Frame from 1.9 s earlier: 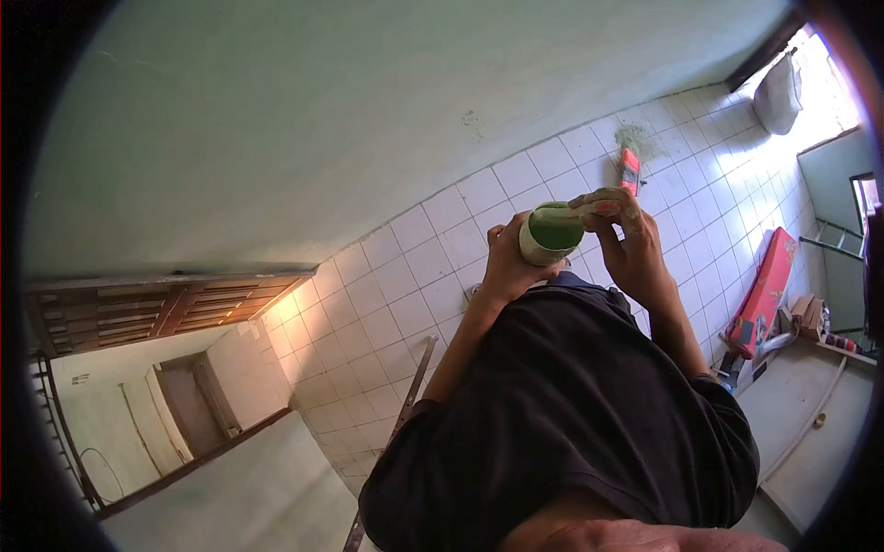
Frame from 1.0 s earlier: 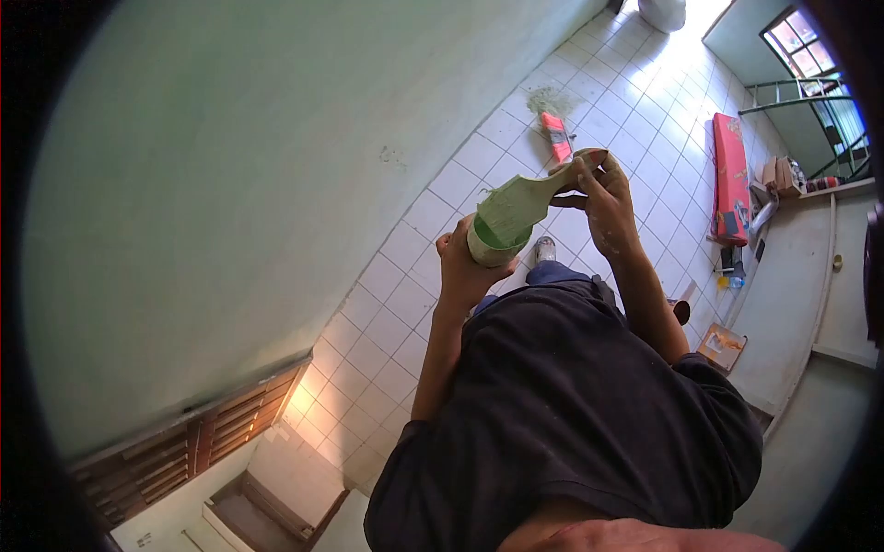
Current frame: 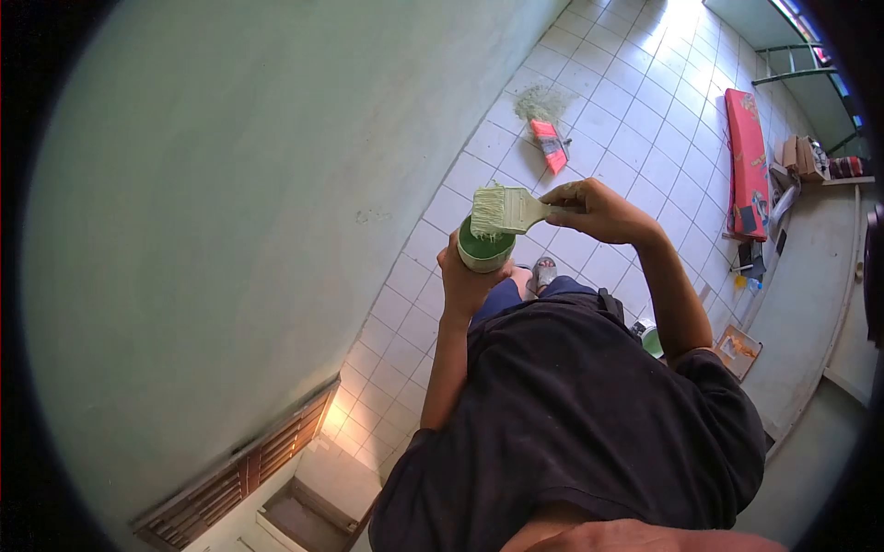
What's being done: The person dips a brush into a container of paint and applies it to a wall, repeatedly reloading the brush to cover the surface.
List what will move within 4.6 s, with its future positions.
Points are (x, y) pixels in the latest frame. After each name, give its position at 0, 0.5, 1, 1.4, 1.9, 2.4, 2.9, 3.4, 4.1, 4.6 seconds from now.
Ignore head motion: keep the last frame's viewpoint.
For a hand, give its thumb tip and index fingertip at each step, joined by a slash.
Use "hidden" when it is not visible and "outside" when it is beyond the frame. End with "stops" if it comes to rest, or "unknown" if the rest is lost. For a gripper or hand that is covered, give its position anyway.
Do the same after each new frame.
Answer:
white paint container: (485, 244) (432, 194) (401, 182) (392, 162) (388, 169) (385, 177) (379, 183) (379, 182) (378, 191) (376, 213)
paintbrush: (519, 210) (459, 122) (442, 65) (403, 104) (399, 109) (401, 84) (410, 59) (433, 42) (408, 93) (408, 102)
left hand: (513, 265)/(482, 227) (462, 215)/(432, 186) (432, 188)/(402, 175) (426, 159)/(395, 149) unknown
right hand: (550, 220)/(542, 209) (477, 142)/(476, 143) (443, 72)/(446, 72) (408, 111)/(409, 108) (404, 116)/(407, 111) (396, 95)/(401, 101) (406, 70)/(410, 68) (429, 54)/(432, 51) (405, 107)/(407, 109) (420, 109)/(412, 103)

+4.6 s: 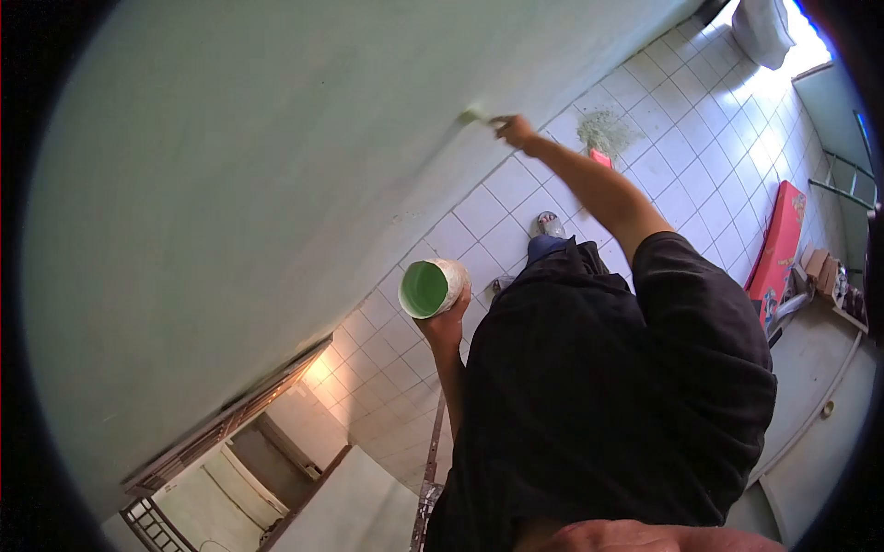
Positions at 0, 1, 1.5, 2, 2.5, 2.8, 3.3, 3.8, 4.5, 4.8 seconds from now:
white paint container: (432, 288) (420, 308) (406, 325) (402, 330) (412, 312) (433, 281) (466, 241) (466, 255) (456, 318) (431, 363)
paintbrush: (482, 120) (513, 97) (396, 182) (449, 122) (504, 85) (510, 63) (538, 44) (440, 121) (481, 297) (430, 407)
left hand: (469, 289)/(431, 268) (456, 307)/(421, 291) (438, 325)/(408, 311) (433, 330)/(405, 317) (445, 310)/(415, 297) (467, 281)/(436, 266) (505, 246)/(472, 224) (503, 257)/(470, 241) (468, 323)/(433, 309) (445, 369)/(413, 361)
right hand: (494, 133)/(486, 122) (510, 113)/(511, 104) (413, 196)/(406, 182) (446, 135)/(446, 143) (517, 98)/(511, 87) (507, 76)/(507, 84) (548, 58)/(544, 49) (466, 133)/(457, 124) (518, 290)/(508, 280) (453, 405)/(459, 395)

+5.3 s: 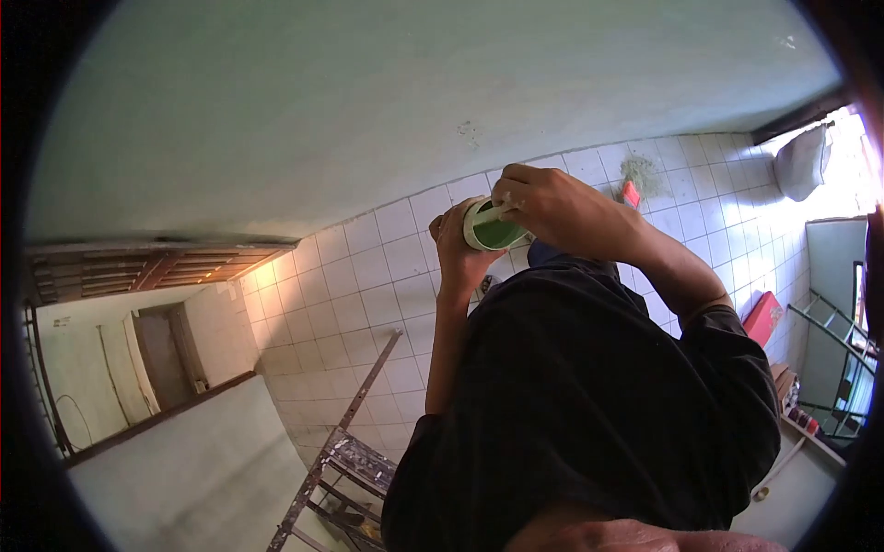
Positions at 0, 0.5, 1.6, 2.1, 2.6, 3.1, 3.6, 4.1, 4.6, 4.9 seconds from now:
white paint container: (490, 226) (500, 212) (511, 187) (494, 223) (468, 232) (447, 191) (441, 154) (418, 161) (406, 170) (403, 169)
paintbrush: (492, 214) (506, 205) (528, 173) (513, 188) (495, 188) (477, 139) (468, 96) (420, 109) (437, 132) (425, 137)
left hand: (505, 245)/(483, 202) (526, 229)/(504, 188) (534, 217)/(505, 178) (512, 249)/(483, 207) (489, 259)/(460, 218) (465, 212)/(438, 177) (459, 180)/(435, 142) (430, 190)/(413, 151) (418, 199)/(403, 156) (413, 196)/(398, 159)
right hand: (511, 217)/(506, 206) (526, 212)/(519, 200) (557, 194)/(556, 177) (537, 167)/(540, 145) (540, 152)/(542, 143) (519, 116)/(520, 92) (509, 73)/(508, 52) (464, 82)/(470, 60) (488, 126)/(494, 125) (465, 157)/(465, 147)

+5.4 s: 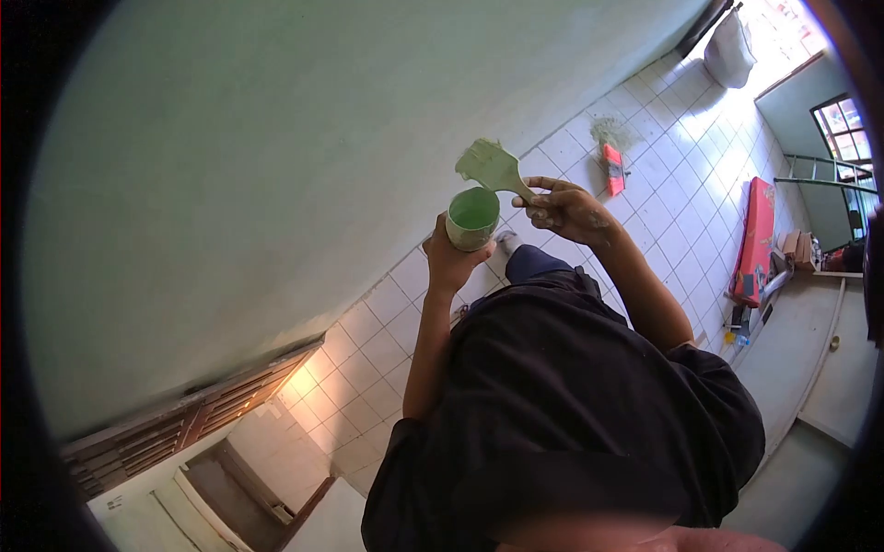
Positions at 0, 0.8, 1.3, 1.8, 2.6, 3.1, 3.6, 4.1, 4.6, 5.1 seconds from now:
white paint container: (472, 219) (463, 198) (452, 213) (439, 224) (437, 222) (436, 227) (432, 231) (442, 230) (438, 231) (424, 245)
paintbrush: (500, 171) (472, 133) (481, 120) (492, 109) (455, 147) (502, 102) (516, 105) (486, 117) (436, 163) (421, 174)
left hand: (495, 246)/(464, 214) (492, 213)/(468, 192) (482, 225)/(461, 207) (472, 234)/(448, 214) (469, 233)/(446, 214) (467, 238)/(444, 218) (464, 242)/(441, 221) (472, 245)/(447, 219) (470, 243)/(445, 222) (456, 255)/(427, 230)
right hand: (537, 195)/(517, 187) (470, 148)/(469, 140) (472, 132)/(477, 127) (481, 119)/(481, 117) (456, 159)/(459, 151) (493, 121)/(500, 110) (506, 119)/(512, 111) (486, 137)/(488, 128) (443, 182)/(440, 175) (432, 186)/(430, 179)

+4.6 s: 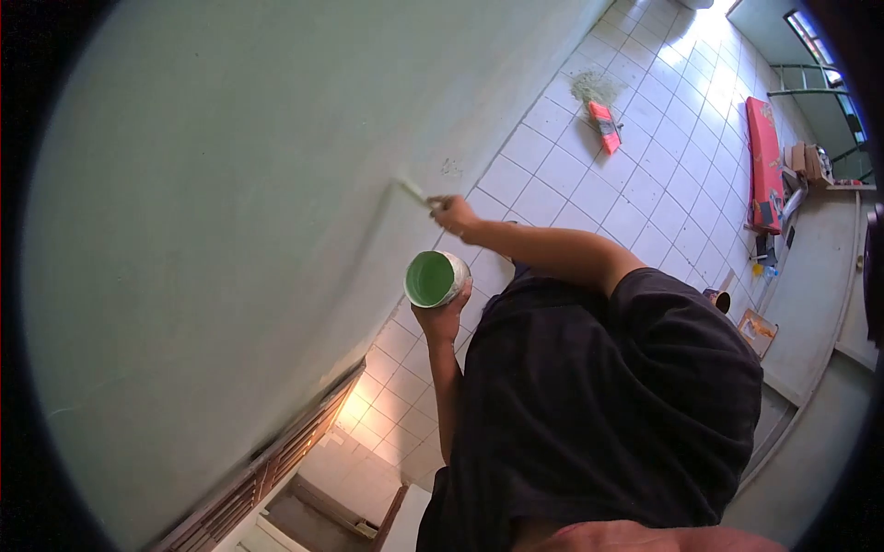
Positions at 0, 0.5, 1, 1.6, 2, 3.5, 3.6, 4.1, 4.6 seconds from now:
white paint container: (435, 279) (425, 295) (428, 291) (427, 300) (429, 306) (412, 305) (413, 306) (419, 320) (422, 320)
paintbrush: (417, 193) (407, 205) (463, 113) (474, 105) (411, 229) (422, 173) (399, 219) (469, 135) (411, 222)
left hand: (469, 284)/(440, 267) (459, 297)/(424, 279) (462, 294)/(424, 275) (462, 297)/(432, 284) (463, 307)/(431, 289) (447, 307)/(414, 288) (444, 307)/(412, 289) (451, 315)/(424, 304) (452, 313)/(424, 302)
right hand: (430, 212)/(426, 203) (421, 214)/(418, 206) (458, 134)/(461, 122) (466, 131)/(468, 121) (423, 245)/(420, 240) (419, 192)/(424, 198) (404, 240)/(413, 241) (470, 152)/(477, 154) (428, 233)/(426, 229)

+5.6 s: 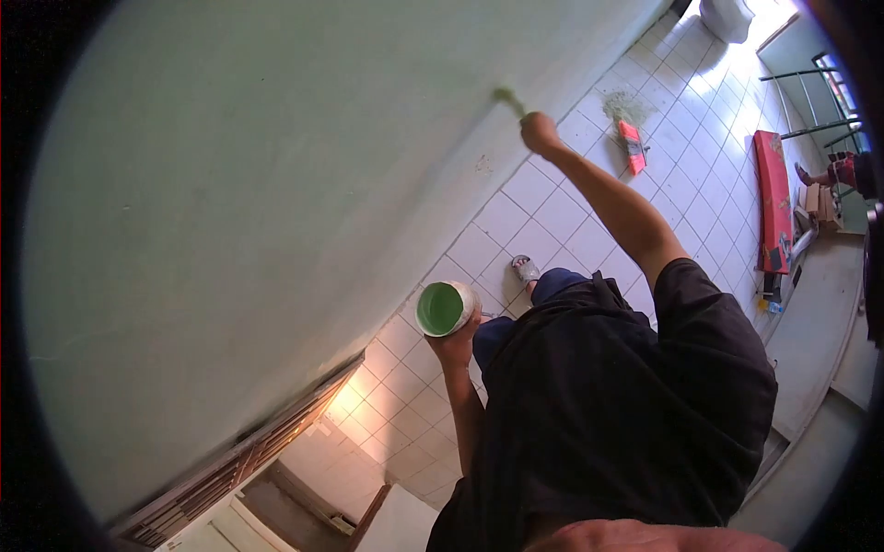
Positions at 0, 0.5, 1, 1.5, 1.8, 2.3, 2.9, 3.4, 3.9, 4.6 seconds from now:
white paint container: (446, 309) (442, 308) (447, 315) (459, 295) (462, 295) (444, 309) (451, 299) (454, 311) (457, 308) (439, 328)
paintbrush: (512, 102) (403, 213) (493, 95) (506, 82) (453, 128) (520, 69) (443, 129) (476, 91) (502, 79) (446, 249)
left hand: (480, 308)/(450, 292) (477, 310)/(441, 290) (481, 317)/(447, 299) (491, 299)/(465, 281) (494, 298)/(468, 282) (475, 307)/(450, 295) (483, 306)/(456, 287) (484, 316)/(461, 304) (491, 313)/(460, 293) (465, 345)/(436, 321)
right hand: (519, 126)/(522, 128) (427, 233)/(434, 233) (493, 116)/(496, 120) (517, 101)/(526, 108) (467, 165)/(469, 166) (526, 86)/(533, 92) (466, 143)/(475, 145) (478, 119)/(485, 126) (512, 98)/(517, 101) (467, 269)/(472, 263)

